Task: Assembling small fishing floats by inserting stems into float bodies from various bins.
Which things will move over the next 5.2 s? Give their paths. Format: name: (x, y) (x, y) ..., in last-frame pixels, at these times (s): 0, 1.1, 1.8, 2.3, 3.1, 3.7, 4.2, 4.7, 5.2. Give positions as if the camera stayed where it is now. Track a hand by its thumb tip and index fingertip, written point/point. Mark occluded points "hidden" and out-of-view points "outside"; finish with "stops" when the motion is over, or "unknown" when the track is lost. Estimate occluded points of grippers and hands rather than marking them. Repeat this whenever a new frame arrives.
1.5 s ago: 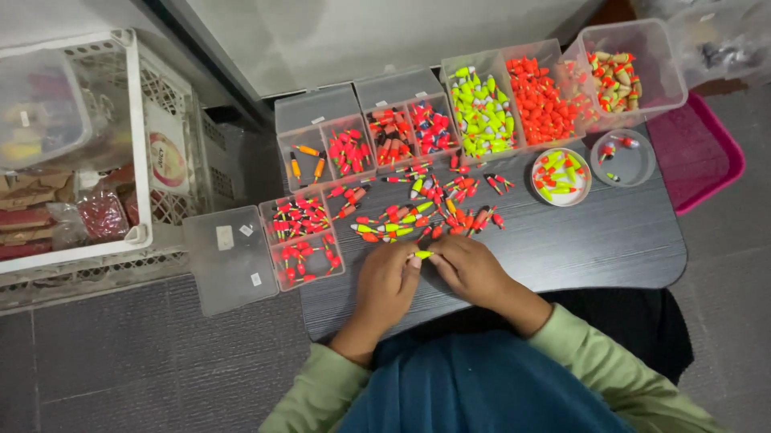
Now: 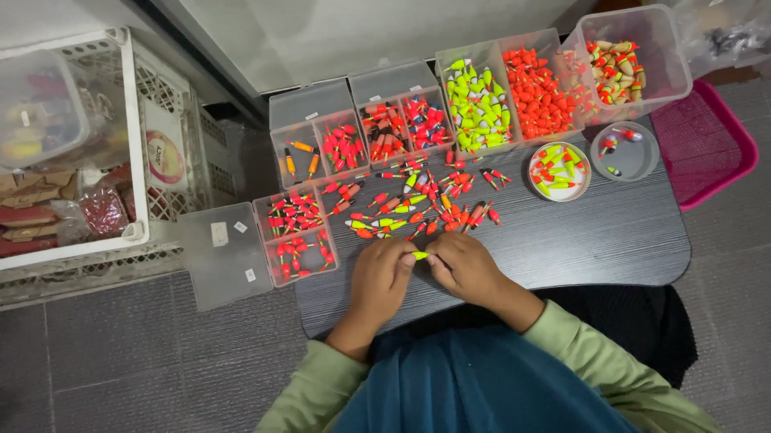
yellow float with orange tip: (394, 226) (394, 226) (394, 226) (406, 235) (426, 250) stops
left hand: (416, 253)/(416, 254) (416, 255)/(416, 254) (383, 251)/(395, 253) (372, 248)/(380, 243) (409, 251)/(412, 256) stops
right hand: (430, 255)/(426, 255) (430, 256)/(426, 254) (481, 145)/(487, 131) (396, 226)/(400, 214) (426, 258)/(427, 240) (427, 260)/(433, 240) (428, 259)/(431, 246) (424, 263)/(429, 244) (431, 255)/(437, 243)

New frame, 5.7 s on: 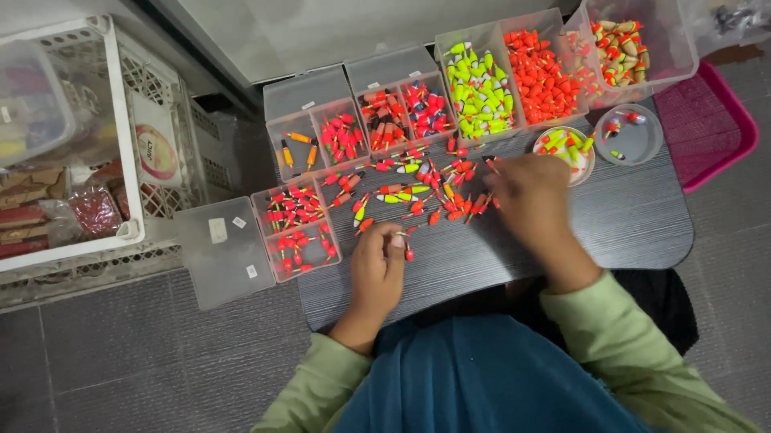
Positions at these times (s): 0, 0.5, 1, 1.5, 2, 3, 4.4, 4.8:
yellow float with orange tip: (416, 189) (409, 209) (426, 241) (428, 240) (429, 243) (427, 243) hidden hidden
left hand: (398, 239)/(403, 232) (396, 238)/(391, 221) (415, 246)/(416, 244) (413, 245)/(416, 246) (413, 245)/(418, 247) (412, 244)/(416, 249) (398, 241)/(398, 238) (395, 240)/(391, 238)
right hand: (497, 175)/(500, 171) (418, 213)/(416, 200) (428, 242)/(426, 230) (423, 251)/(428, 229) (424, 252)/(431, 234) (423, 254)/(431, 232) (548, 174)/(565, 167) (412, 221)/(416, 211)

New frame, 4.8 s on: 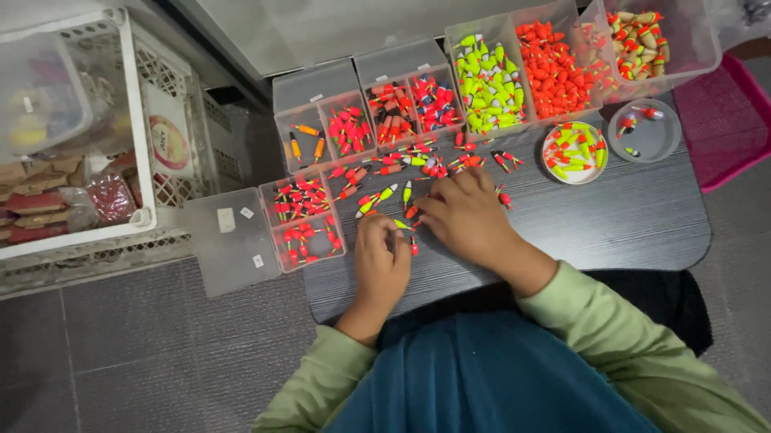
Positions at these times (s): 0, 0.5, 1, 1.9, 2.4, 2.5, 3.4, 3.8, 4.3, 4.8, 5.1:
orange float body: hidden hidden (410, 231) (412, 237) (416, 235) (416, 233) (416, 233) (417, 231) (412, 230) (397, 239) (397, 241)
thin float stem: hidden hidden hidden hidden hidden hidden hidden hidden (426, 229) (443, 219) (436, 224)
left hand: (399, 232)/(396, 230) (396, 230)/(392, 215) (403, 230)/(407, 238) (403, 232)/(411, 241) (414, 232)/(414, 236) (418, 235)/(416, 234) (413, 232)/(416, 229) (419, 236)/(418, 231) (419, 238)/(415, 225) (390, 232)/(406, 239) (387, 234)/(406, 244)
right hand: (418, 213)/(422, 203) (406, 218)/(408, 202) (409, 234)/(409, 222) (418, 240)/(419, 235) (422, 235)/(424, 233) (423, 233)/(424, 232) (423, 235)/(423, 232) (422, 233)/(424, 235) (429, 230)/(430, 223) (452, 217)/(450, 211) (440, 216)/(442, 206)

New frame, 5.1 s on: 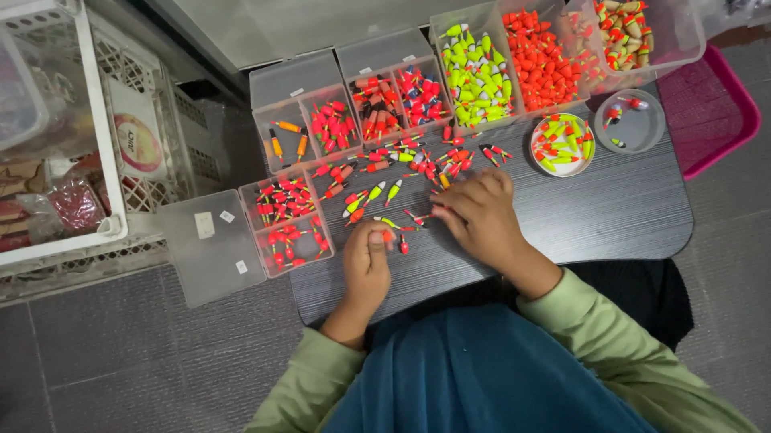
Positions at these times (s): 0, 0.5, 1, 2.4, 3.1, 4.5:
orange float body: (387, 236) (382, 234) (385, 225) (391, 235) (403, 236) (421, 237)
thin float stem: (426, 216) (421, 196) stops
left hand: (376, 229)/(397, 239) (370, 227)/(390, 238) (392, 225)/(389, 219) (382, 232)/(403, 238) (405, 237)/(406, 229) (421, 240)/(419, 235)
right hand: (430, 208)/(432, 198) (441, 165)/(439, 161) (478, 144)/(476, 138) (464, 191)/(459, 182) (414, 237)/(414, 234) (436, 236)/(429, 243)

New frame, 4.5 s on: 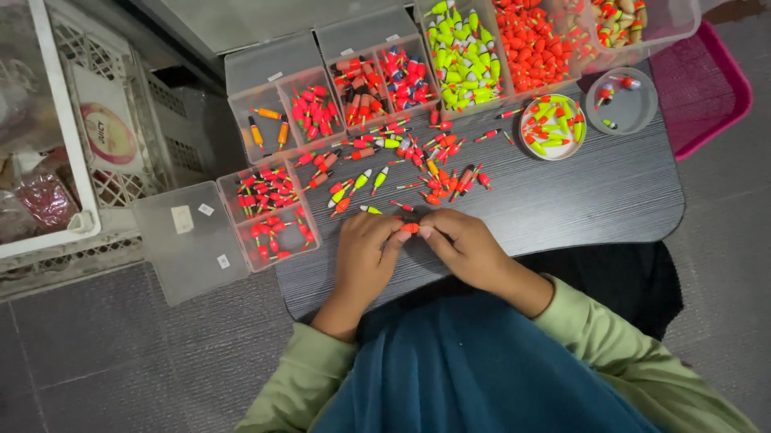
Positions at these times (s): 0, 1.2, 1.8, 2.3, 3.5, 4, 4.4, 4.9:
orange float body: (410, 229) (389, 222) (413, 235) (417, 231) (415, 229) (415, 232) (510, 105) hidden
left hand: (410, 231)/(408, 226) (394, 226)/(393, 210) (405, 236)/(406, 237) (406, 232)/(409, 236) (408, 230)/(410, 233) (406, 231)/(409, 235) (405, 231)/(409, 221) (390, 223)/(396, 221)
right hand: (425, 227)/(418, 233) (422, 210)/(422, 200) (410, 240)/(411, 223) (416, 233)/(414, 221) (415, 237)/(413, 219) (411, 244)/(413, 220) (496, 121)/(515, 109) (447, 183)/(455, 169)

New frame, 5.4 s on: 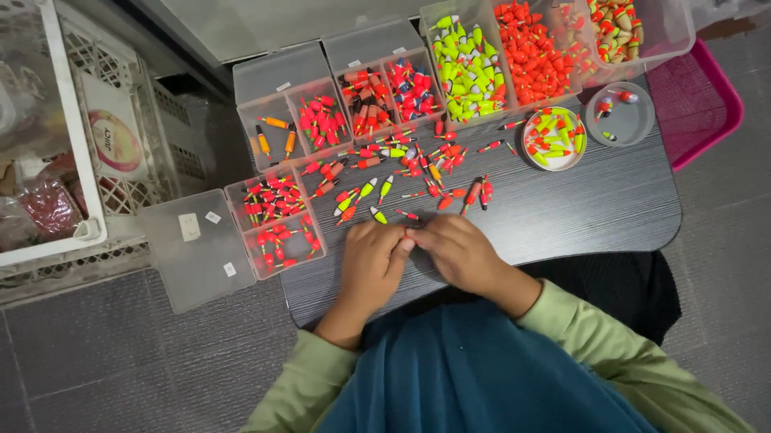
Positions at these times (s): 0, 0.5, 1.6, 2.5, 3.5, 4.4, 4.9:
orange float body: (408, 238) (421, 248) (416, 248) (443, 196) hidden hidden hidden
orange float body: (445, 202) (445, 202) (445, 202) hidden (411, 244) (411, 239) (410, 235)
left hand: (413, 241)/(411, 241) (426, 251)/(421, 246) (426, 249)/(418, 245) (416, 243)/(411, 223) (416, 241)/(411, 235) (408, 237)/(404, 235) (407, 237)/(403, 232)
right hand: (422, 241)/(408, 230) (428, 258)/(428, 255) (430, 253)/(426, 250) (460, 209)/(460, 208) (413, 246)/(417, 229) (460, 171)/(453, 158) (458, 159)/(455, 149)

